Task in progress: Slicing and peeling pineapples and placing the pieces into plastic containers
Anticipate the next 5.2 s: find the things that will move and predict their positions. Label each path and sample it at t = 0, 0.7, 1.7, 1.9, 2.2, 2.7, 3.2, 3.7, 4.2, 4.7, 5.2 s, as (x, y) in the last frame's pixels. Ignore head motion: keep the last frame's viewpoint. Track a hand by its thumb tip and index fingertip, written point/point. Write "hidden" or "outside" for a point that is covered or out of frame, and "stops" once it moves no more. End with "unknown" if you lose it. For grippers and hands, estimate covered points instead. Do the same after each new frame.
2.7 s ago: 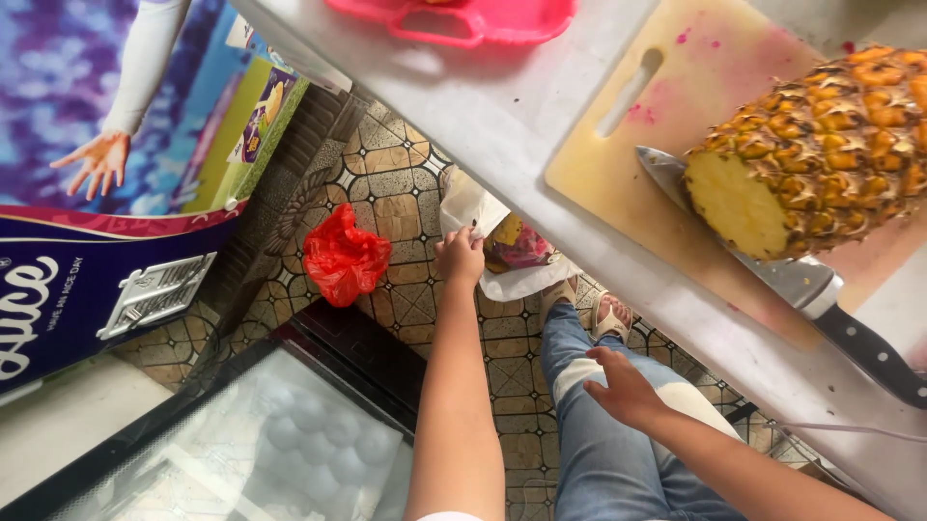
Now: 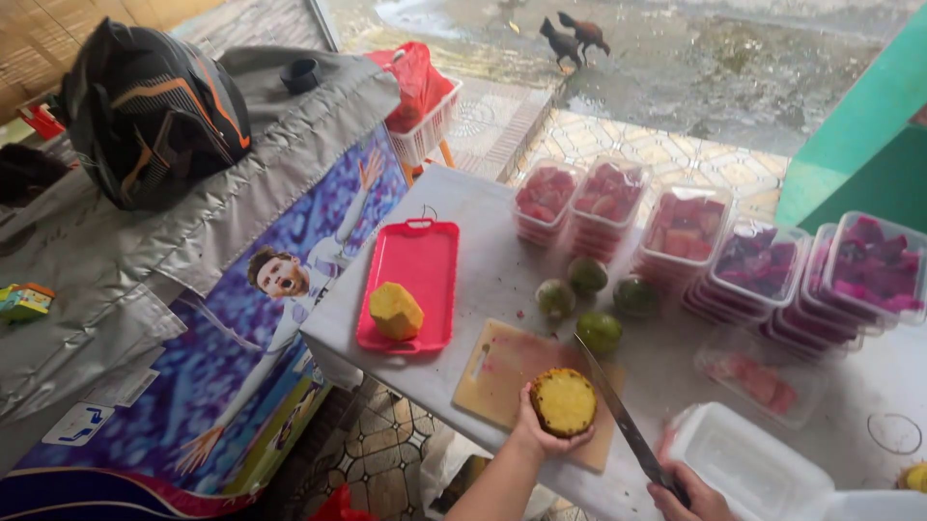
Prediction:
pineapple with trimmed ends: (562, 402) (571, 382) (571, 382) (571, 382) (571, 382) (586, 388) stops
large black-handled knife: (632, 431) (649, 433) (652, 463) (646, 463) (643, 456) (648, 453) (636, 447) (622, 439) (602, 407) (615, 424) (610, 418)
tan cutting board: (533, 391) (533, 391) (543, 389) (551, 391) (563, 389) stops
left hand: (530, 381)/(574, 398) (549, 397)/(494, 382) (483, 383)/(467, 370) (484, 394)/(473, 379) (521, 387)/(500, 373) (599, 427)/(560, 358) stops
right hand: (654, 488)/(654, 480) (655, 464)/(657, 483) (659, 480)/(664, 504) (652, 478)/(658, 502) (647, 472)/(653, 493) (666, 483)/(674, 476) (657, 478)/(669, 480) (649, 475)/(663, 482) (631, 443)/(637, 444) (642, 461)/(653, 463) (630, 449)/(643, 452)

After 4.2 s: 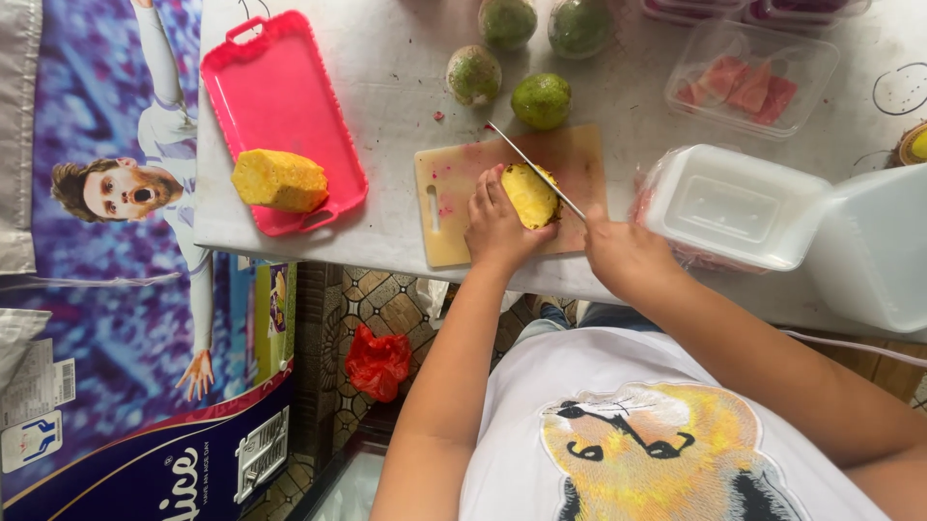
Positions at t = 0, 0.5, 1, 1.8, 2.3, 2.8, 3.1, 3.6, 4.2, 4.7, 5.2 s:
pineapple with trimmed ends: (529, 197) (530, 196) (530, 195) (528, 195) (527, 198) (520, 209) (510, 214) stops
large black-handled knife: (561, 195) (575, 209) (568, 205) (565, 208) (577, 226) (572, 228) (583, 221) (561, 231) (560, 229) (543, 212) (548, 220)
wide pineapple peel slice: hidden hidden hidden (547, 175) (552, 178) (570, 166) stops
left hand: (551, 232)/(497, 168) (557, 233)/(496, 169) (558, 229)/(496, 169) (558, 229)/(496, 168) (558, 230)/(496, 170) (526, 255)/(513, 169) (517, 267)/(491, 167) (522, 261)/(481, 178) stops
right hand: (597, 238)/(604, 234) (612, 253)/(624, 249) (598, 244)/(611, 240) (582, 246)/(598, 239) (597, 260)/(611, 257) (591, 260)/(602, 254) (606, 264)/(621, 261) (590, 275)/(602, 271) (593, 274)/(607, 270) (570, 254)/(584, 245) (579, 259)/(591, 252)

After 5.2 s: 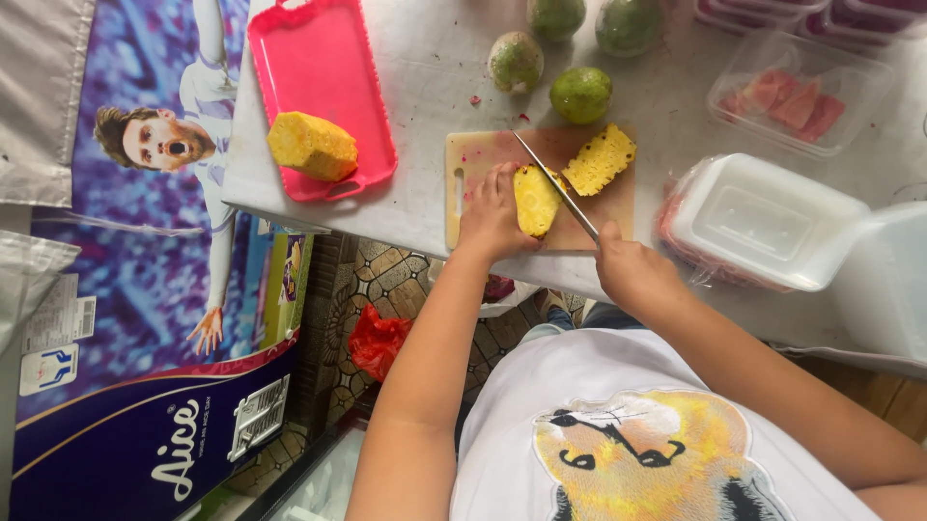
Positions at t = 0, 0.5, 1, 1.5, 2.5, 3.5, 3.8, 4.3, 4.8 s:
pineapple with trimmed ends: (536, 200) (536, 198) (535, 199) (533, 201) (521, 212) (519, 195) (521, 198) stops
large black-handled knife: (575, 211) (567, 203) (571, 211) (574, 216) (569, 213) (576, 209) (583, 216) (569, 232) (562, 230)
pineapple peel slice: hidden (555, 177) (557, 179) (557, 177) (581, 161) stops
left hand: (539, 249)/(514, 166) (538, 248)/(512, 164) (539, 251)/(514, 166) (539, 249)/(515, 165) (487, 250)/(529, 172) (546, 226)/(493, 161) (535, 231)/(500, 164) (530, 246)/(500, 167) (534, 244)/(497, 168)
right hand: (601, 254)/(614, 248) (591, 241)/(600, 234) (601, 250)/(607, 242) (602, 252)/(608, 242) (600, 249)/(604, 242) (603, 252)/(618, 244) (605, 258)/(622, 252) (594, 277)/(608, 271) (592, 281)/(601, 273)

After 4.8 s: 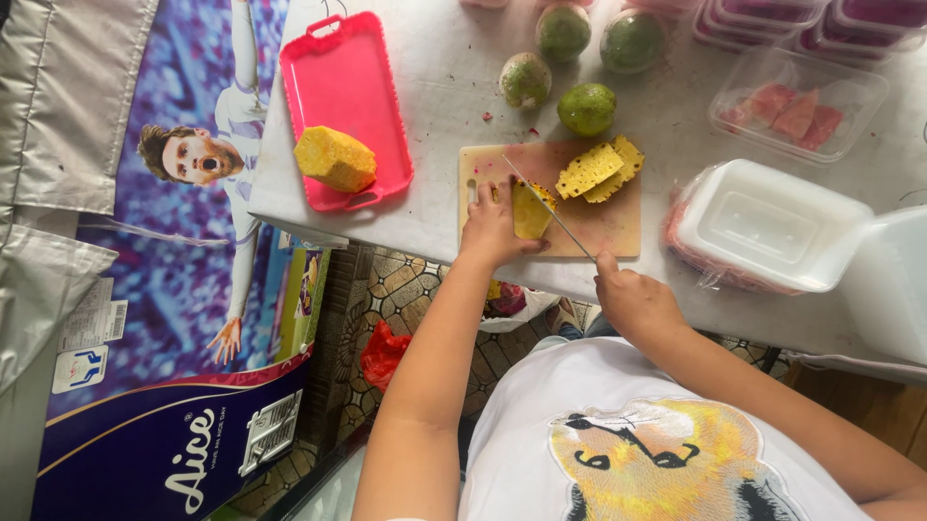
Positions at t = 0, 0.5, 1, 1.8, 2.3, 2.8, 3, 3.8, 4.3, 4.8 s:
large black-handled knife: (571, 234) (564, 230) (556, 217) (569, 232) (562, 220) (559, 216) (567, 224) (561, 232) (570, 223) (567, 224)
pineapple peel slice: hidden hidden hidden hidden (547, 192) (547, 194) (548, 189) (552, 190) (561, 167) (561, 167)
left hand: (544, 248)/(508, 176) (542, 246)/(509, 178) (542, 247)/(510, 179) (542, 246)/(510, 177) (542, 248)/(509, 179) (544, 249)/(509, 179) (544, 248)/(509, 178) (543, 248)/(510, 180) (521, 261)/(529, 186) (552, 234)/(498, 184)
right hand: (601, 284)/(609, 276) (592, 273)/(596, 266) (589, 257)/(587, 249) (608, 279)/(607, 269) (586, 256)/(590, 247) (580, 252)/(585, 243) (592, 265)/(599, 256) (575, 267)/(587, 257) (591, 257)/(603, 250) (593, 256)/(607, 249)

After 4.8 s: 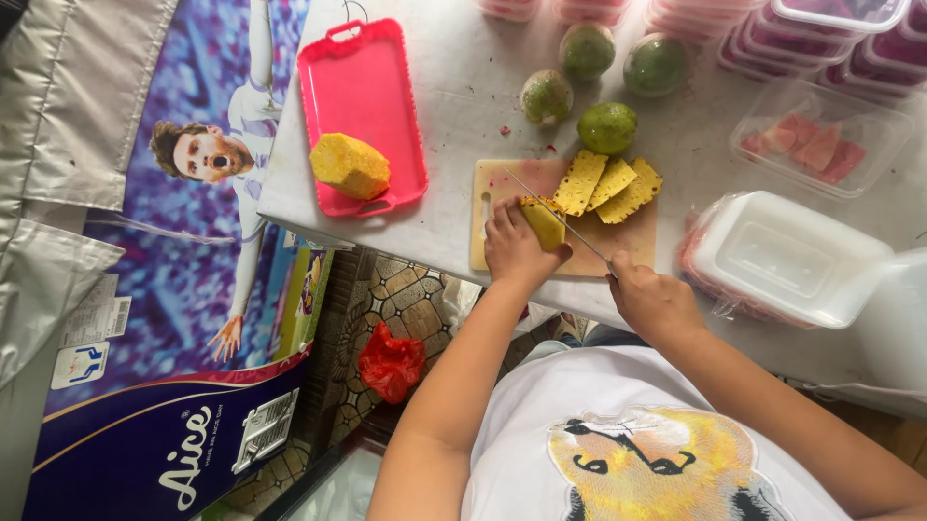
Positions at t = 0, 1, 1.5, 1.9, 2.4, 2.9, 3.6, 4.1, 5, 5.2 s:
pineapple with trimmed ends: (542, 223) (541, 223) (542, 224) (541, 226) (542, 225) (543, 224) (537, 241) stops
large black-handled knife: (585, 243) (555, 217) (568, 231) (567, 231) (563, 221) (580, 235) (587, 239) (565, 256) (541, 236) (556, 245)
pineapple peel slice: hidden hidden hidden (558, 203) (569, 199) (585, 188) (592, 175) (584, 171) stops
left hand: (569, 252)/(517, 199) (562, 255)/(517, 198) (566, 258)/(520, 200) (565, 256)/(520, 200) (560, 257)/(521, 200) (560, 259)/(521, 202) (550, 280)/(513, 198) (548, 278)/(500, 223) stops
right hand: (610, 278)/(625, 271) (600, 260)/(593, 254) (611, 275)/(606, 269) (610, 275)/(605, 270) (593, 262)/(592, 255) (602, 277)/(602, 267) (603, 272)/(615, 270) (605, 287)/(611, 285) (592, 269)/(583, 269) (607, 277)/(597, 277)

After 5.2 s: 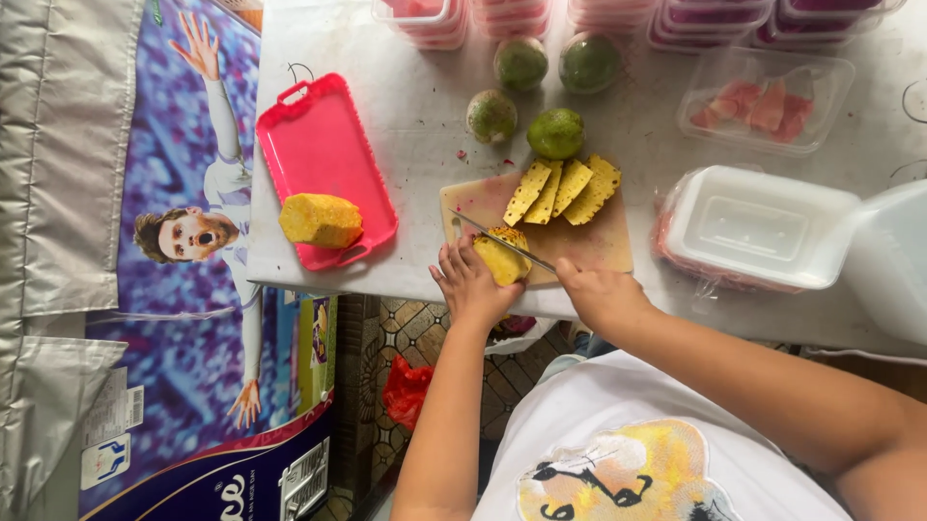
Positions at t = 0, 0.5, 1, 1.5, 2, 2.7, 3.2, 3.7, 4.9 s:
large black-handled knife: (529, 256) (533, 254) (522, 248) (538, 252) (530, 248) (542, 253) (549, 255) (531, 270) (508, 253)
pineapple peel slice: hidden hidden hidden (510, 232) (510, 232) (531, 210) (523, 205) stops
left hand: (520, 289)/(473, 243) (521, 288)/(473, 242) (523, 288)/(474, 242) (522, 289)/(472, 243) (522, 288)/(472, 242) (522, 291)/(473, 242) (499, 312)/(489, 235) (525, 288)/(462, 250) (516, 288)/(466, 245)
right hand: (585, 278)/(575, 281) (587, 282)/(578, 280) (572, 274)/(565, 272) (589, 281)/(582, 273) (579, 272)/(568, 266) (575, 282)/(577, 272) (581, 282)/(587, 274) (582, 292)/(581, 290) (564, 274)/(555, 272)

